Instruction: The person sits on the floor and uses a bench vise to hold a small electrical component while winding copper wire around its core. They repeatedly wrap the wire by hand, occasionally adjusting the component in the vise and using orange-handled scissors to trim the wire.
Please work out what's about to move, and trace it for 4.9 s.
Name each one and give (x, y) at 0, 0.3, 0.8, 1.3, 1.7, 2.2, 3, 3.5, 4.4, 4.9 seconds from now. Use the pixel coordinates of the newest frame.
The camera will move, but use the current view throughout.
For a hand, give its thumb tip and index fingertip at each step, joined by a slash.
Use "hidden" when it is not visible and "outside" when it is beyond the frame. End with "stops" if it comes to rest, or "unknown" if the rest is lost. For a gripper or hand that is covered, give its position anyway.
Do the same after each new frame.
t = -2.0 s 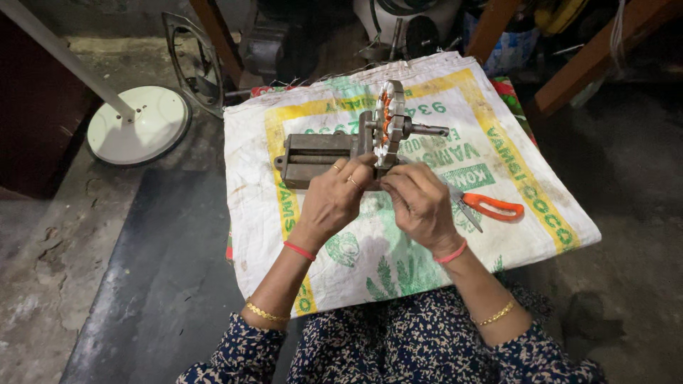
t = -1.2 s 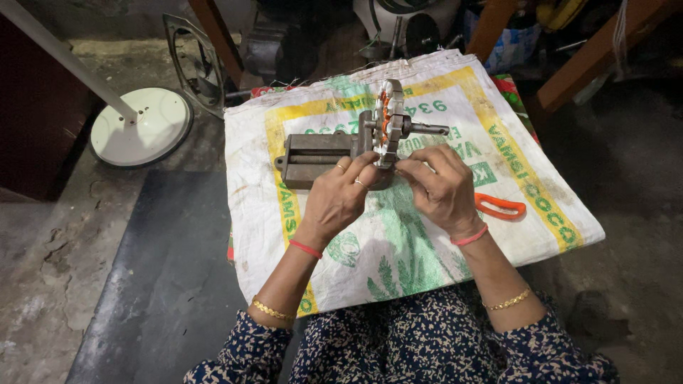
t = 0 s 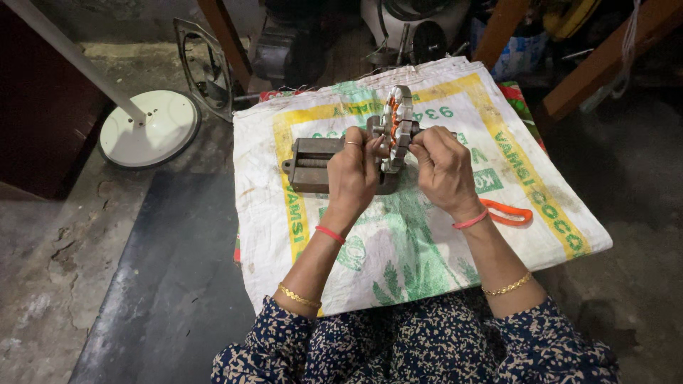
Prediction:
thin copper wire: (399, 145) (398, 142) (371, 134) (363, 149) (360, 153) hidden hidden hidden (373, 183) (380, 173)
left hand: (374, 139)/(368, 143) (370, 128)/(368, 140) (351, 133)/(352, 149) (341, 148)/(340, 162) (336, 150)/(337, 163) (377, 156)/(375, 141) (389, 159)/(389, 149) (388, 145)/(388, 137) (367, 191)/(367, 196) (374, 178)/(378, 181)
right hand: (413, 144)/(420, 146) (417, 142)/(420, 141) (423, 138)/(424, 137) (408, 159)/(414, 158) (384, 158)/(407, 143) (387, 160)/(412, 143) (396, 173)/(404, 167) (396, 176)/(402, 169) (379, 188)/(381, 168) (379, 186)/(379, 177)

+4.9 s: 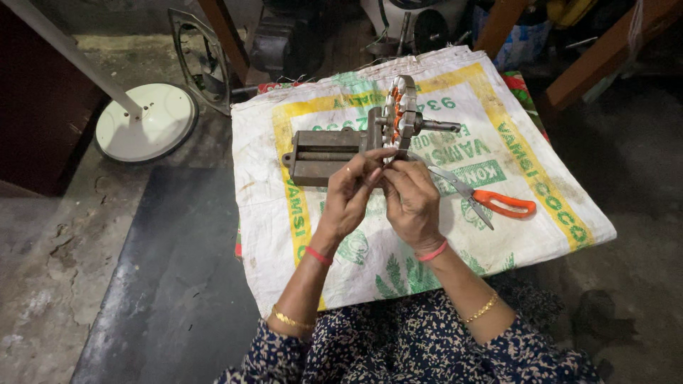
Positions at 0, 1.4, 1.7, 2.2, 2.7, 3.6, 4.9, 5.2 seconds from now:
thin copper wire: (384, 166) (401, 161) (402, 159) (408, 149) (399, 137) (371, 135) (378, 181) (382, 180)
left hand: (377, 171)/(382, 174) (373, 182)/(384, 170) (376, 182)/(389, 166) (378, 169)/(383, 162) (374, 137)/(379, 146) (349, 137)/(346, 147) (368, 179)/(365, 178) (376, 178)/(386, 173)
right hand: (382, 179)/(383, 170) (421, 168)/(417, 162) (422, 165)/(420, 160) (428, 151)/(430, 148) (422, 136)/(428, 137) (426, 144)/(429, 140) (383, 188)/(384, 183) (388, 190)/(390, 184)

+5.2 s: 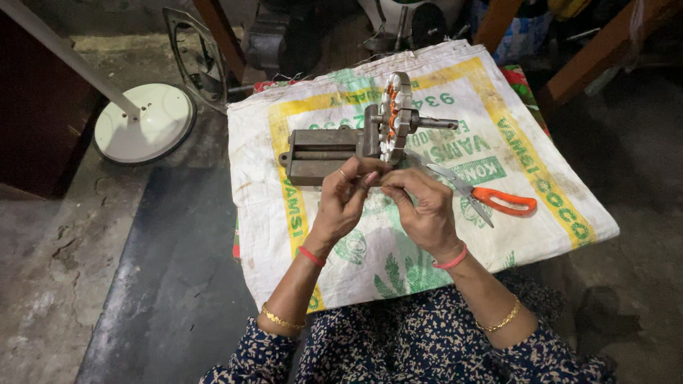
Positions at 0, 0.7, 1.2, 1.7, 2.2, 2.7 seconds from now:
thin copper wire: (379, 178) (397, 157) (401, 152) (398, 141) (396, 138) (370, 147)
left hand: (373, 176)/(383, 171) (368, 176)/(384, 162) (376, 161)/(384, 150) (375, 136)/(376, 144) (373, 134)/(374, 144) (350, 149)/(345, 163)
right hand: (385, 188)/(387, 182) (427, 170)/(413, 162) (424, 155)/(421, 152) (420, 142)/(422, 139) (422, 140)/(421, 135) (423, 147)/(427, 147)

